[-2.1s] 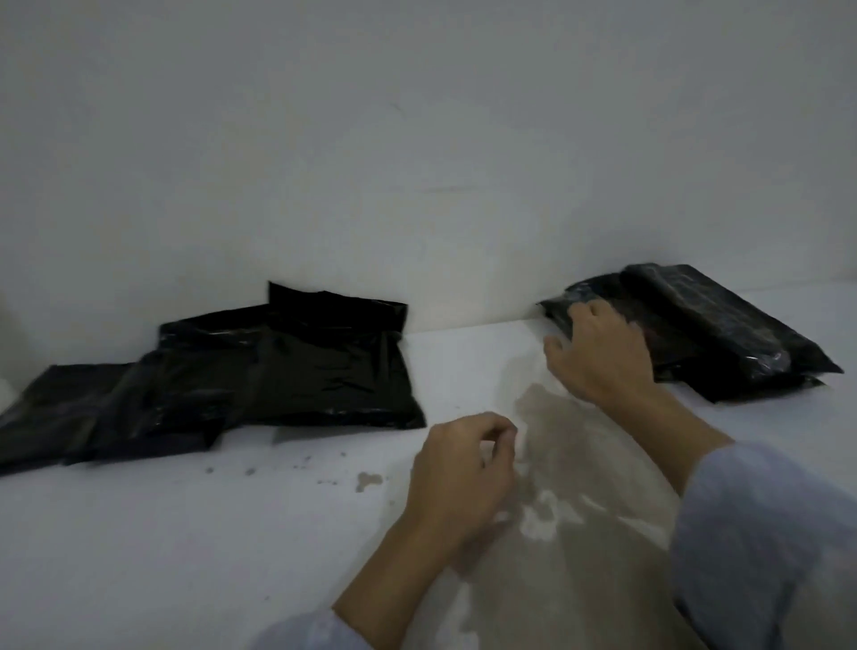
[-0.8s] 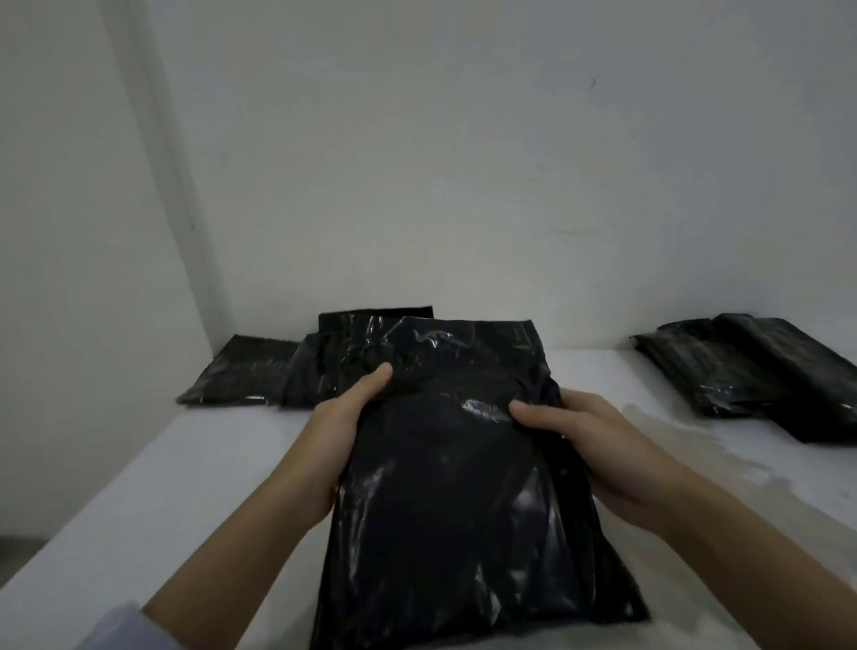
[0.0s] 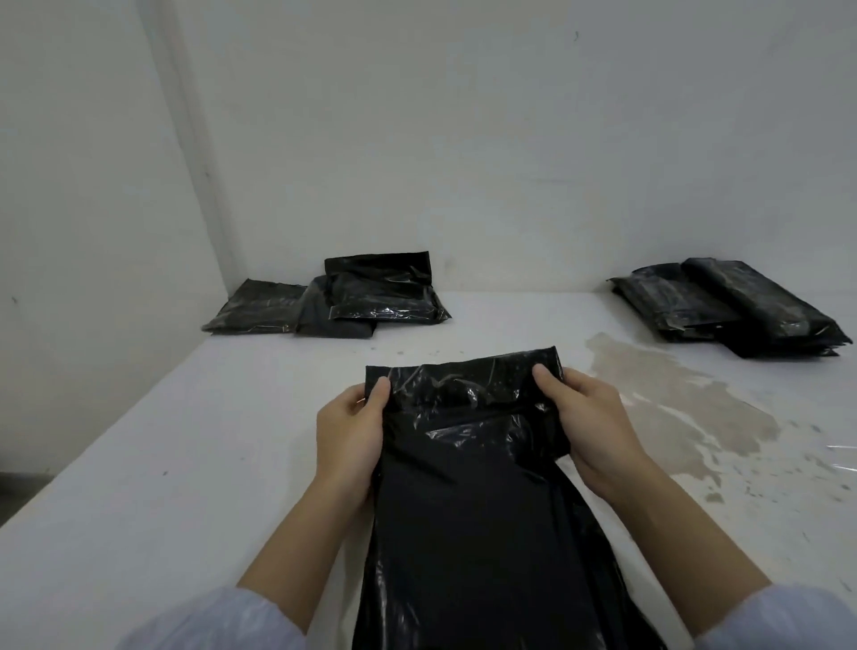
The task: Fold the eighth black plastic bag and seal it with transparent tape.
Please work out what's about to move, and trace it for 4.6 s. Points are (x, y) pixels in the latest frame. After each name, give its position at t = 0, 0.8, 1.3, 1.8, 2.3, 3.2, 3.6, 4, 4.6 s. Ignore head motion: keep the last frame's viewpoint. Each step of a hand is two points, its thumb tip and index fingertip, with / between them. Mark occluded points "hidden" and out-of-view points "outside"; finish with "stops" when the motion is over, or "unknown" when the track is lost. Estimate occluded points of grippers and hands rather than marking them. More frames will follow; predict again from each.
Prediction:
black plastic bag: (475, 516) (475, 509) (483, 505) (485, 506) (485, 507) (484, 513) (480, 483) (493, 511) (497, 514)
left hand: (388, 375)/(402, 395) (386, 372)/(391, 378) (396, 379)/(392, 377) (392, 371)/(395, 367) (391, 367)/(397, 367) (385, 381)/(395, 391) (379, 382)/(394, 390) (393, 447)/(376, 457) (428, 515)/(397, 493)
right hand: (533, 368)/(516, 379) (534, 374)/(525, 388) (551, 370)/(548, 392) (551, 364)/(546, 363) (552, 362)/(548, 368) (559, 381)/(547, 383) (566, 388)/(565, 388) (592, 450)/(578, 443) (549, 500)/(578, 501)

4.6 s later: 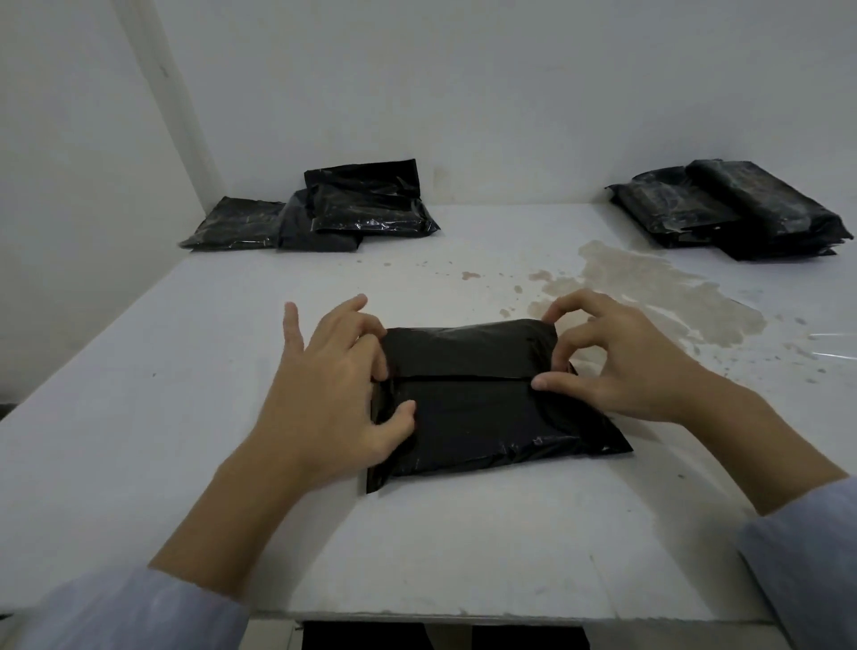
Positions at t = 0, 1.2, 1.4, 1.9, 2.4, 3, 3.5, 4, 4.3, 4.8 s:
black plastic bag: (479, 399) (478, 396) (478, 397) (487, 387) (476, 387) (611, 385) (647, 384) stops
strip of transparent tape: hidden hidden hidden hidden hidden hidden hidden (839, 365) (847, 366) (844, 335)
left hand: (411, 397)/(381, 382) (491, 442)/(452, 352) (489, 435)/(450, 379) (486, 424)/(427, 313) (597, 424)/(567, 330) (772, 413)/(695, 351) (804, 396)/(714, 372) (799, 392)/(712, 371) (797, 393)/(711, 373) (799, 398)/(720, 379)
right hand: (531, 386)/(558, 386) (536, 397)/(509, 368) (534, 399)/(508, 367) (540, 391)/(527, 341) (575, 382)/(549, 360) (811, 386)/(776, 369) (846, 375)/(799, 364) (841, 369)/(816, 362) (846, 344)/(842, 357) (815, 283)/(819, 290)

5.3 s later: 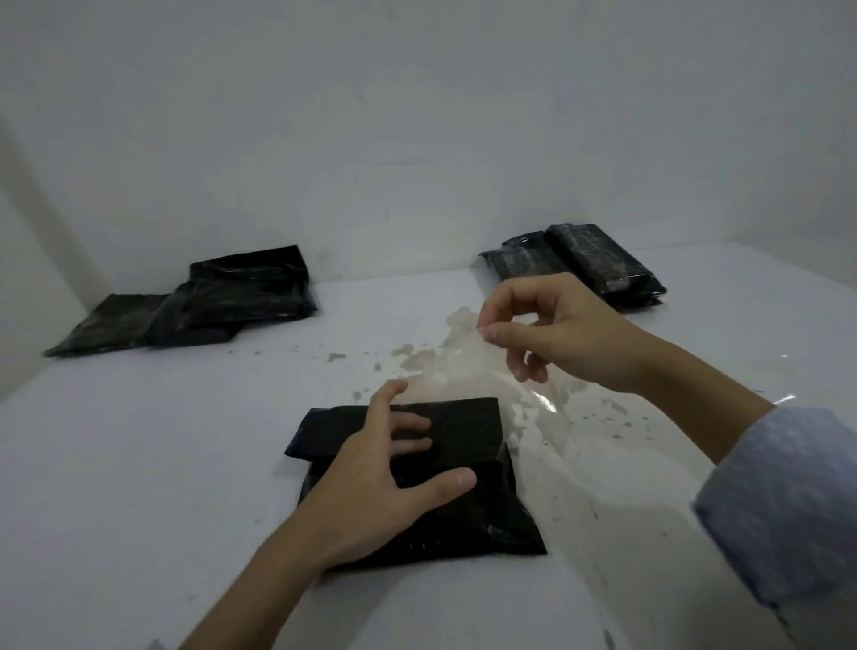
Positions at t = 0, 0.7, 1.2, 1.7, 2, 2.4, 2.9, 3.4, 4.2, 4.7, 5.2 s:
black plastic bag: (418, 480) (413, 490) (414, 487) (400, 497) (400, 497) (400, 497) (400, 497) (397, 493) (382, 493) (387, 492) (364, 468)
strip of transparent tape: (522, 382) (398, 443) (401, 422) (375, 442) (359, 453) (358, 466) (361, 474) (369, 478) (350, 489) (368, 486) (337, 463)
left hand: (482, 477)/(420, 372) (361, 408)/(375, 435) (347, 405)/(360, 424) (308, 402)/(326, 418) (296, 429)/(302, 464) (289, 442)/(305, 465) (287, 464)/(298, 483) (297, 457)/(297, 490) (382, 530)/(406, 448) (370, 493)/(387, 431) (341, 441)/(311, 417)
right hand: (481, 331)/(483, 335) (450, 424)/(463, 417) (518, 358)/(526, 368) (498, 411)/(501, 433) (487, 409)/(482, 437) (490, 426)/(490, 472) (487, 440)/(497, 476) (481, 447)/(500, 450) (403, 519)/(399, 437) (428, 458)/(440, 418) (378, 431)/(464, 398)

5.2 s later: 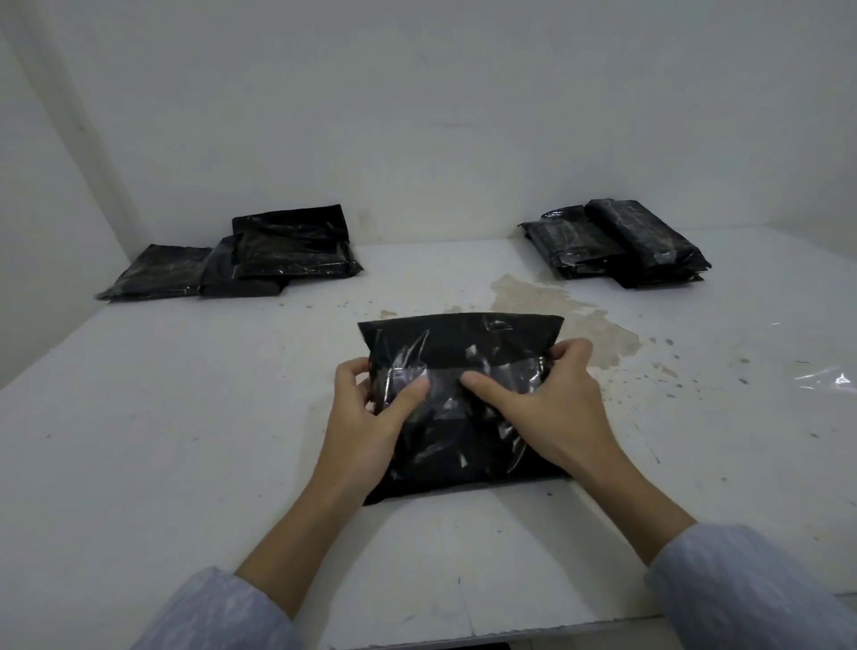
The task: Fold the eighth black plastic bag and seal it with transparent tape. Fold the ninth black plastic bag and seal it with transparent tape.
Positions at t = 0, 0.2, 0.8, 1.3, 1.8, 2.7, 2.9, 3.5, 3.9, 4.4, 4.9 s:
black plastic bag: (462, 402) (452, 403) (458, 406) (453, 399) (418, 379) (587, 232) (592, 231) (596, 222) stops
black plastic bag: (293, 244) (293, 244) (293, 244) (293, 244) (293, 244) (293, 244) (293, 244) (293, 244) (294, 248) (296, 215) (351, 357)
strip of transparent tape: (458, 389) (448, 393) (454, 394) (451, 385) (407, 359) (573, 210) (576, 209) (584, 213) stops
left hand: (428, 380)/(393, 359) (421, 384)/(375, 360) (417, 386)/(372, 361) (391, 365)/(378, 366) (337, 332)/(366, 367) (487, 322)/(494, 300) (491, 325)/(495, 301) (293, 307)/(301, 300) (260, 317)/(274, 299) (259, 313)/(268, 307) (264, 270)/(307, 285)
right hand: (464, 373)/(541, 348) (456, 378)/(528, 344) (482, 381)/(530, 352) (508, 361)/(510, 359) (459, 389)/(442, 357) (559, 270)/(571, 238) (537, 252)/(567, 215) (346, 251)/(340, 249) (308, 243)/(344, 256) (312, 211)/(325, 216) (380, 359)/(383, 338)

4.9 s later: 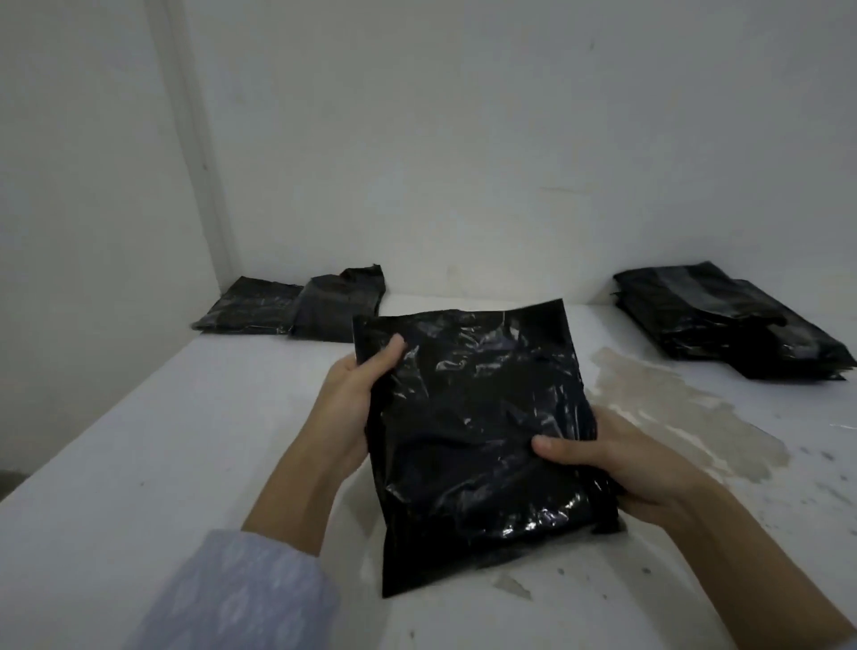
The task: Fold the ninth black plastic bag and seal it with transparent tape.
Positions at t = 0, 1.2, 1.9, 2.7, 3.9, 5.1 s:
black plastic bag: (482, 440) (500, 446) (505, 454) (495, 452) (482, 457) (485, 461)
left hand: (399, 332)/(432, 349) (426, 337)/(445, 345) (413, 339)/(445, 349) (411, 362)/(426, 371) (389, 413)/(400, 427) (479, 452)/(440, 403)
right hand: (531, 453)/(509, 418) (584, 336)/(556, 358) (585, 347)/(572, 359) (572, 386)/(572, 390) (584, 442)/(561, 437) (559, 492)/(519, 430)

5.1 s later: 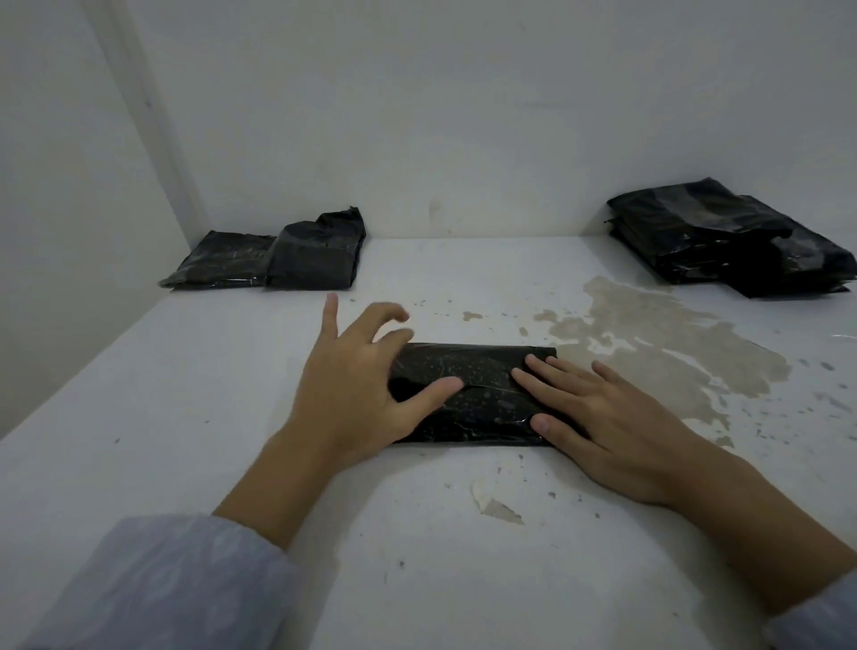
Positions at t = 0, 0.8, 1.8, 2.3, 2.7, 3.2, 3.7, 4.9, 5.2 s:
black plastic bag: (471, 393) (468, 393) (730, 426) (762, 411) (769, 408) (765, 408) (766, 414) (730, 452) (726, 455)
strip of transparent tape: hidden hidden hidden hidden outside outside outside (738, 364) (710, 399)
left hand: (463, 383)/(422, 338) (489, 400)/(491, 352) (823, 476)/(742, 412) (820, 440)/(762, 407) (820, 439)/(767, 397) (819, 438)/(766, 400) (810, 438)/(784, 373) (627, 391)/(653, 428) (613, 381)/(665, 433)
right hand: (548, 416)/(507, 361) (511, 411)/(494, 358) (826, 452)/(793, 414) outside/(813, 315) (844, 325)/(811, 321) outside outside outside (835, 376)/(792, 365)

